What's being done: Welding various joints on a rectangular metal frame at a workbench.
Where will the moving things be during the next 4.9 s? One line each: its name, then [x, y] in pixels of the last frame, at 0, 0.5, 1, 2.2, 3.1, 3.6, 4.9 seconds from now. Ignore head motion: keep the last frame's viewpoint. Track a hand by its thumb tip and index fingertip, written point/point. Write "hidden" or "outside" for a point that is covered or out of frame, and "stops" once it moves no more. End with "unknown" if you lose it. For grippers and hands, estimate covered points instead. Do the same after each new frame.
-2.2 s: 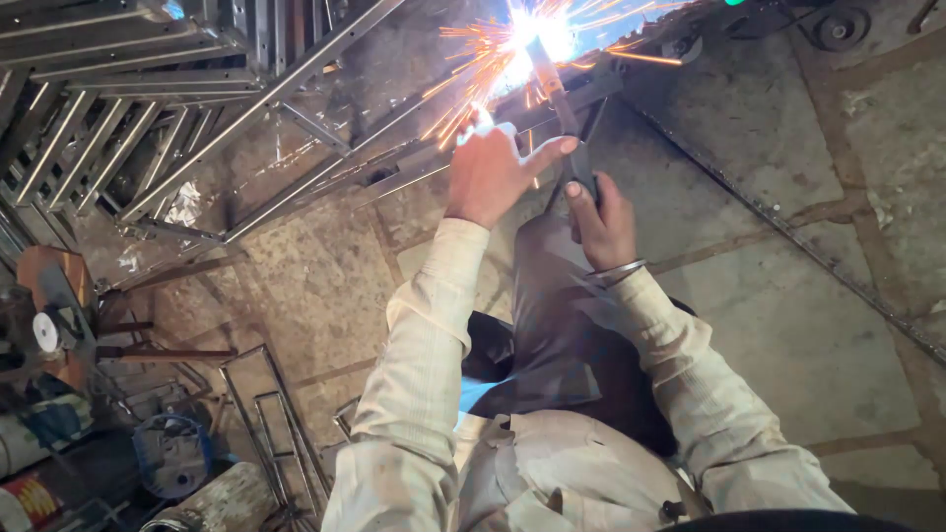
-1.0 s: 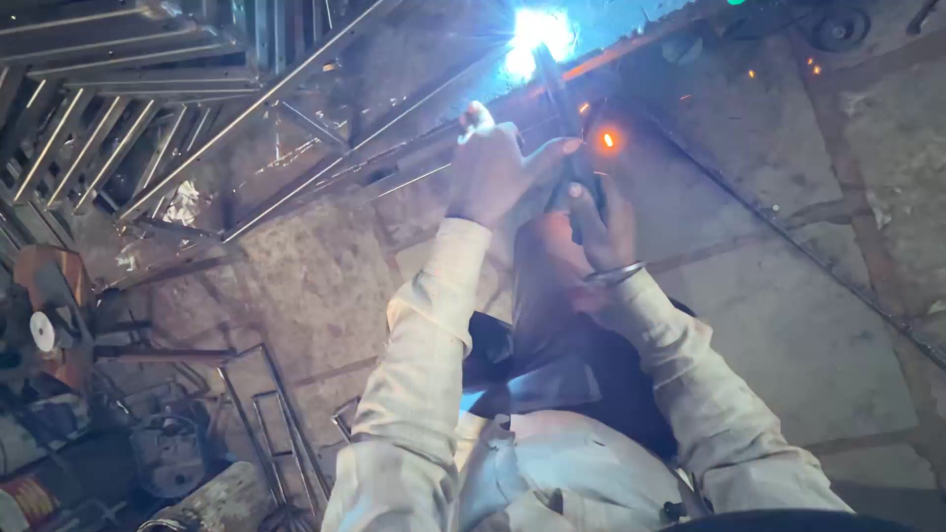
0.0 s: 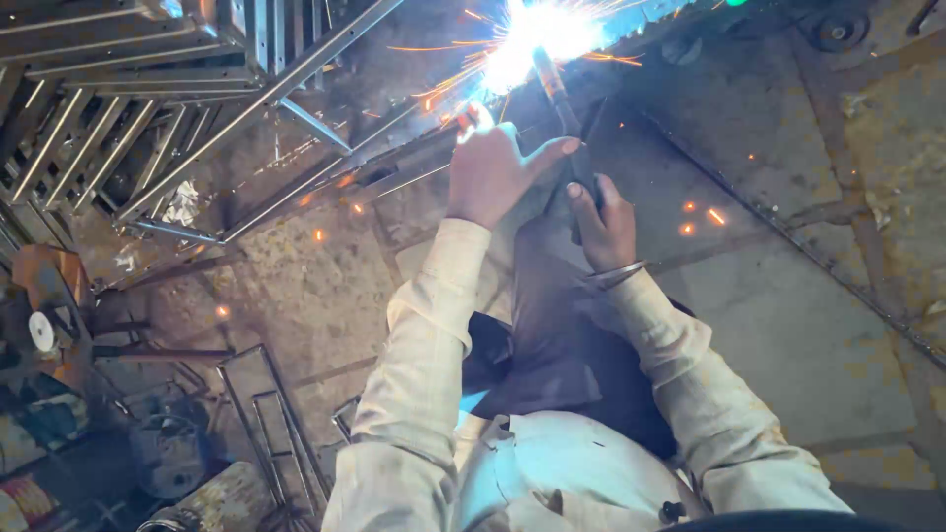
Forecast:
welding torch: [575, 145] [576, 143] [582, 140] [578, 106] stops
left hand: [574, 146]/[502, 159] [574, 146]/[502, 158] [578, 145]/[508, 161] [569, 157]/[533, 168] [565, 147]/[525, 171] [562, 150]/[513, 182] [568, 154]/[525, 176]
right hand: [571, 185]/[574, 184] [573, 183]/[577, 197] [578, 182]/[578, 185] [579, 163]/[574, 169] [571, 155]/[565, 154] [568, 159]/[566, 155] [576, 161]/[577, 153]

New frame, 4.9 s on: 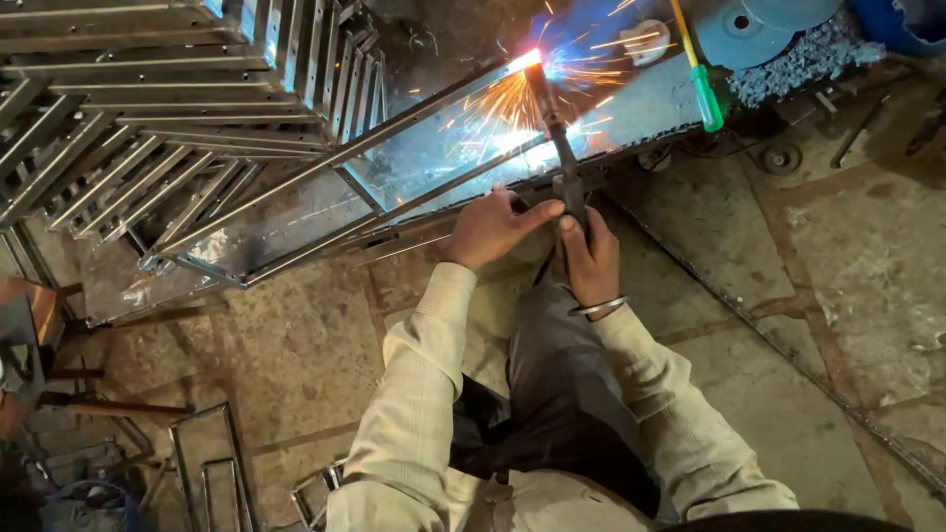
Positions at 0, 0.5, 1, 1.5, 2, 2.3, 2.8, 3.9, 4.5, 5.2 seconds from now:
welding torch: [569, 171] [582, 176] [497, 209] [368, 205] [364, 187] [365, 185] [343, 197] [360, 182] [352, 186] [343, 196]
left hand: [560, 210]/[518, 229] [564, 214]/[543, 193] [419, 250]/[432, 237] [401, 208]/[402, 183] [409, 194]/[401, 165] [403, 194]/[405, 167] [351, 218]/[384, 172] [406, 189]/[397, 164] [385, 200]/[380, 169] [349, 225]/[380, 171]
right hand: [566, 218]/[564, 214] [584, 226]/[590, 219] [539, 245]/[543, 247] [393, 240]/[414, 231] [346, 243]/[356, 207] [353, 237]/[367, 211] [340, 243]/[349, 208] [346, 240]/[345, 203] [348, 239]/[354, 202] [347, 240]/[356, 209]

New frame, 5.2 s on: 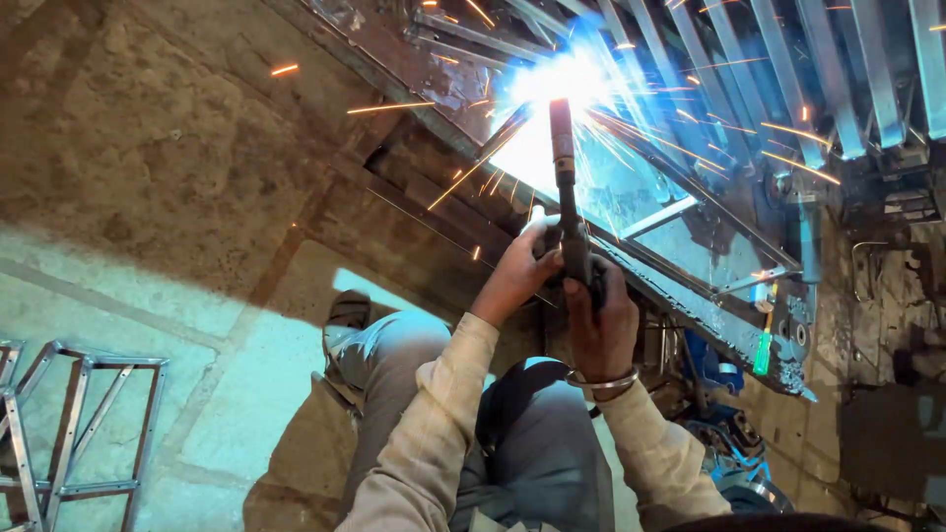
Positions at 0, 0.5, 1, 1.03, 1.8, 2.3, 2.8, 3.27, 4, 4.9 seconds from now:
welding torch: [571, 225] [568, 227] [544, 250] [544, 249] [535, 255] [535, 250] [534, 254] [537, 255] [533, 256] [555, 272]
left hand: [563, 256]/[568, 219] [559, 253]/[546, 213] [529, 259]/[559, 222] [527, 258]/[557, 221] [527, 245]/[565, 217] [535, 234]/[567, 219] [522, 242]/[568, 218] [531, 244]/[557, 227] [537, 242]/[553, 225] [544, 268]/[548, 235]
right hand: [570, 277]/[585, 257] [570, 288]/[588, 260] [547, 301]/[569, 275] [546, 301]/[568, 275] [536, 300]/[557, 277] [537, 299]/[556, 281] [537, 297]/[553, 275] [538, 303]/[557, 279] [536, 303]/[550, 277] [568, 327]/[573, 303]

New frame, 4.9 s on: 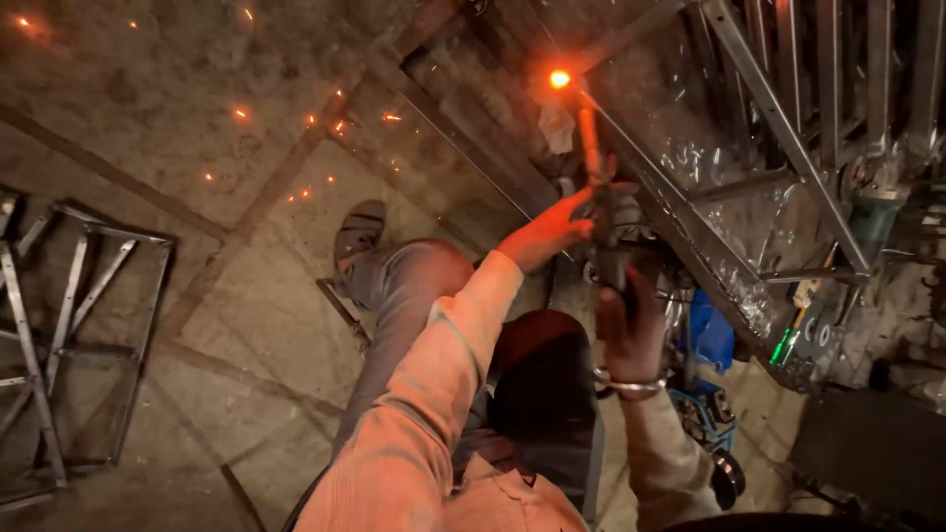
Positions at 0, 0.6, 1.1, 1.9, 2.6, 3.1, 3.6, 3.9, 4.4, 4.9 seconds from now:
welding torch: [605, 229] [633, 304] [597, 309] [570, 328] [557, 321] [573, 317] [592, 272] [602, 251] [596, 242] [623, 237]
rectangular metal tube frame with crossbar: [729, 168] [729, 168] [729, 168] [668, 82] [790, 125] [837, 210] [837, 210] [829, 214] [838, 264] [814, 261]
left hand: [592, 222]/[601, 185] [641, 266]/[635, 200] [694, 197]/[674, 126] outside [740, 80]/[690, 129] [825, 146]/[777, 169] [820, 153]/[800, 154] [812, 154]/[794, 162] [799, 249]/[755, 233] [743, 287]/[712, 256]
right hand: [606, 291]/[616, 266] [633, 345]/[622, 326] [595, 338]/[591, 320] [563, 358]/[553, 347] [552, 350]/[543, 343] [569, 347]/[559, 338] [585, 302]/[579, 295] [594, 277]/[586, 278] [585, 269]/[577, 272] [613, 266]/[601, 262]

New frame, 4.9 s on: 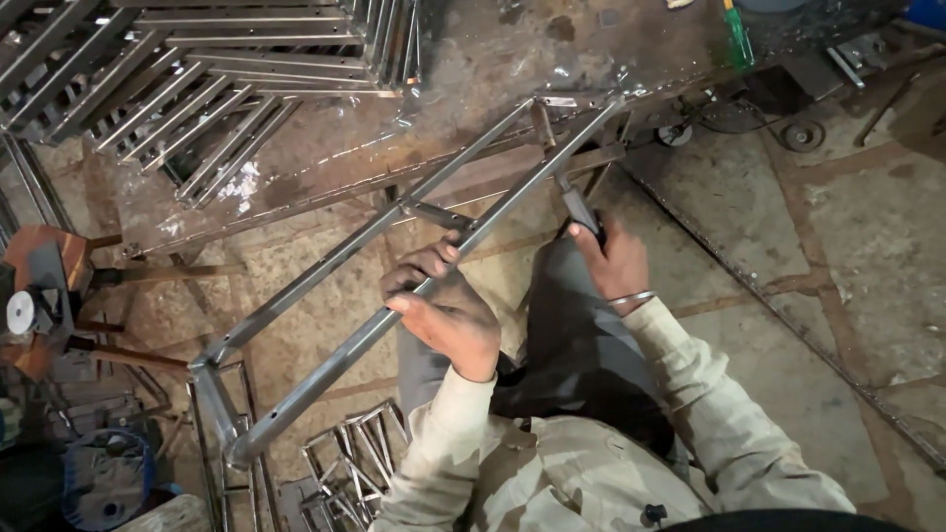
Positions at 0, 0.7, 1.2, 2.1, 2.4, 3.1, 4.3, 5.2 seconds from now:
welding torch: [569, 192] [566, 185] [568, 189] [569, 194] [571, 196] [591, 266] [576, 219] [577, 243]
rectangular metal tube frame with crossbar: [406, 248] [404, 252] [406, 251] [408, 252] [409, 254] [387, 72] [403, 269] [375, 52]
left hand: [395, 313]/[420, 279] [389, 316]/[413, 283] [389, 315]/[415, 283] [390, 315]/[415, 283] [390, 317]/[417, 284] [336, 11]/[367, 66] [317, 217]/[354, 239] [388, 17]/[383, 16]
right hand: [574, 227]/[594, 216] [571, 220]/[591, 211] [572, 223]/[589, 213] [572, 226]/[591, 217] [571, 228]/[591, 218] [600, 293]/[614, 279] [579, 254]/[601, 242] [584, 274]/[603, 260]

